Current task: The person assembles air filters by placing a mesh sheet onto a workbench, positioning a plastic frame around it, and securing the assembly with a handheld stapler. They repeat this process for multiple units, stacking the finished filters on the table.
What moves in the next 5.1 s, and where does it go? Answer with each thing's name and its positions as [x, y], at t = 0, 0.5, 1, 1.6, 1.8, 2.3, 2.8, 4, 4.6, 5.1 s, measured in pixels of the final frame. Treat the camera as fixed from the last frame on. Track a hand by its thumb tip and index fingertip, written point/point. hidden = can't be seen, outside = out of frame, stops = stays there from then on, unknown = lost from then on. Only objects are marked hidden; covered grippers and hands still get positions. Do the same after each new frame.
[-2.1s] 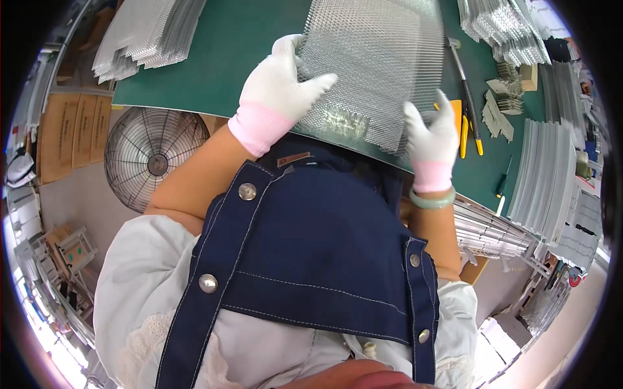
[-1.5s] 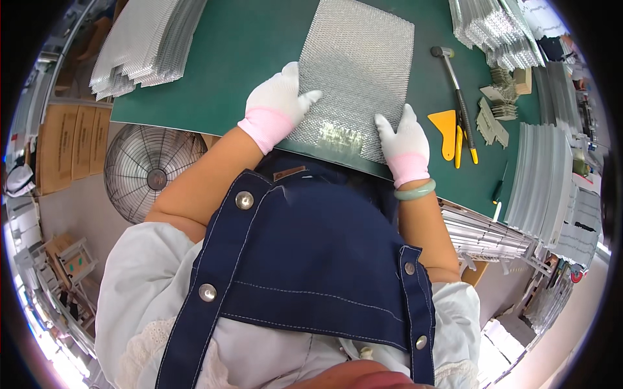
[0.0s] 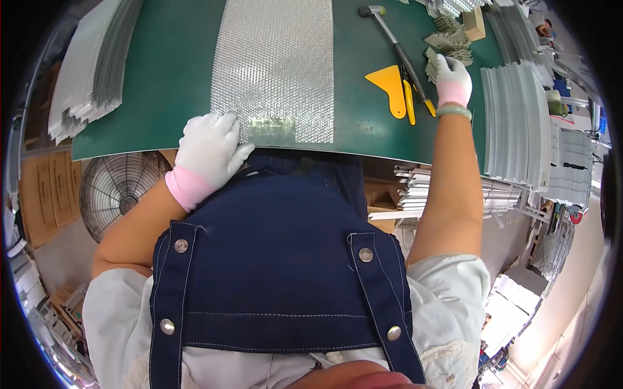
silver mesh sheet: [274, 60] [271, 77] [270, 73] [268, 84] [267, 85] [268, 87] [271, 85] [272, 88] [287, 74] [279, 76]
gray-green plastic latch: hidden hidden [440, 70] [292, 191] [276, 171] [282, 152] [278, 154] [281, 148] [282, 141] [286, 135]
left hand: [247, 150]/[235, 125] [241, 127]/[258, 152] [232, 121]/[257, 151] [239, 128]/[260, 145] [240, 130]/[254, 133] [241, 133]/[253, 134] [241, 134]/[255, 133] [254, 151]/[244, 141] [297, 118]/[303, 77] [273, 111]/[296, 81]
right hand: [438, 55]/[444, 59] [444, 73]/[455, 77] [428, 58]/[435, 67] [294, 200]/[293, 187] [278, 174]/[280, 167] [286, 158]/[285, 154] [284, 157]/[283, 163] [283, 169]/[278, 174] [281, 135]/[271, 147] [283, 137]/[273, 143]

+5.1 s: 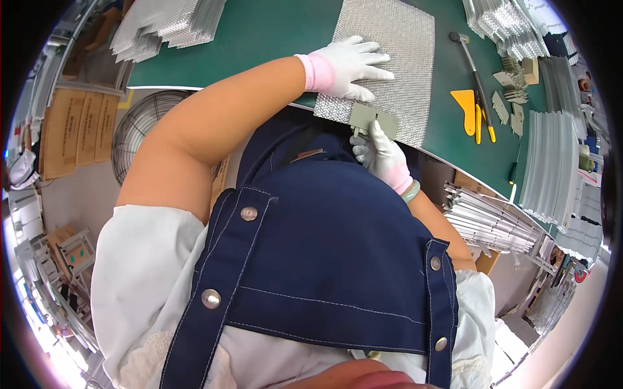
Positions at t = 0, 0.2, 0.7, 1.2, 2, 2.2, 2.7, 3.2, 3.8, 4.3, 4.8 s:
silver mesh sheet: [381, 66] [381, 67] [378, 63] [380, 59] [380, 63] [381, 65] [381, 64] [383, 59] [384, 63] [383, 62] [389, 87]
gray-green plastic latch: [374, 121] [373, 123] [369, 128] [377, 119] [373, 126] [374, 129] [378, 123] [377, 121] [381, 123] [380, 124] [392, 157]
left hand: [367, 96]/[394, 75] [367, 95]/[393, 74] [340, 104]/[387, 72] [357, 96]/[389, 69] [364, 98]/[391, 69] [362, 98]/[389, 78] [354, 98]/[389, 77] [354, 106]/[369, 92] [358, 95]/[389, 82] [370, 88]/[394, 74] [385, 124]/[405, 105]
right hand: [373, 121]/[358, 125] [375, 127]/[360, 130] [368, 135]/[353, 133] [376, 122]/[360, 124] [381, 128]/[364, 130] [382, 134]/[367, 134] [384, 128]/[371, 131] [385, 123]/[372, 125] [389, 127]/[375, 128] [389, 128]/[374, 129] [401, 157]/[390, 158]

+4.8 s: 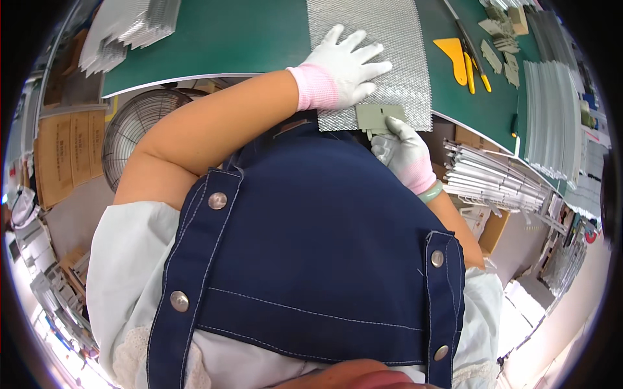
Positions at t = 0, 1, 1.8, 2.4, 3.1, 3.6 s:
silver mesh sheet: [368, 47] [377, 13] stops
gray-green plastic latch: [381, 118] [380, 61] stops
foldable metal frame strip: hidden [475, 191] [504, 185] [495, 147] [369, 119] [348, 134]
left hand: [368, 84]/[387, 62] [359, 79]/[383, 55] [445, 186]/[466, 155] [412, 6]/[467, 53] [336, 26]/[314, 15] [306, 93]/[280, 93]
right hand: [390, 117]/[378, 119] [439, 180]/[430, 186] [476, 169]/[449, 170] [499, 162]/[490, 139] [431, 85]/[446, 68] [398, 117]/[409, 107]

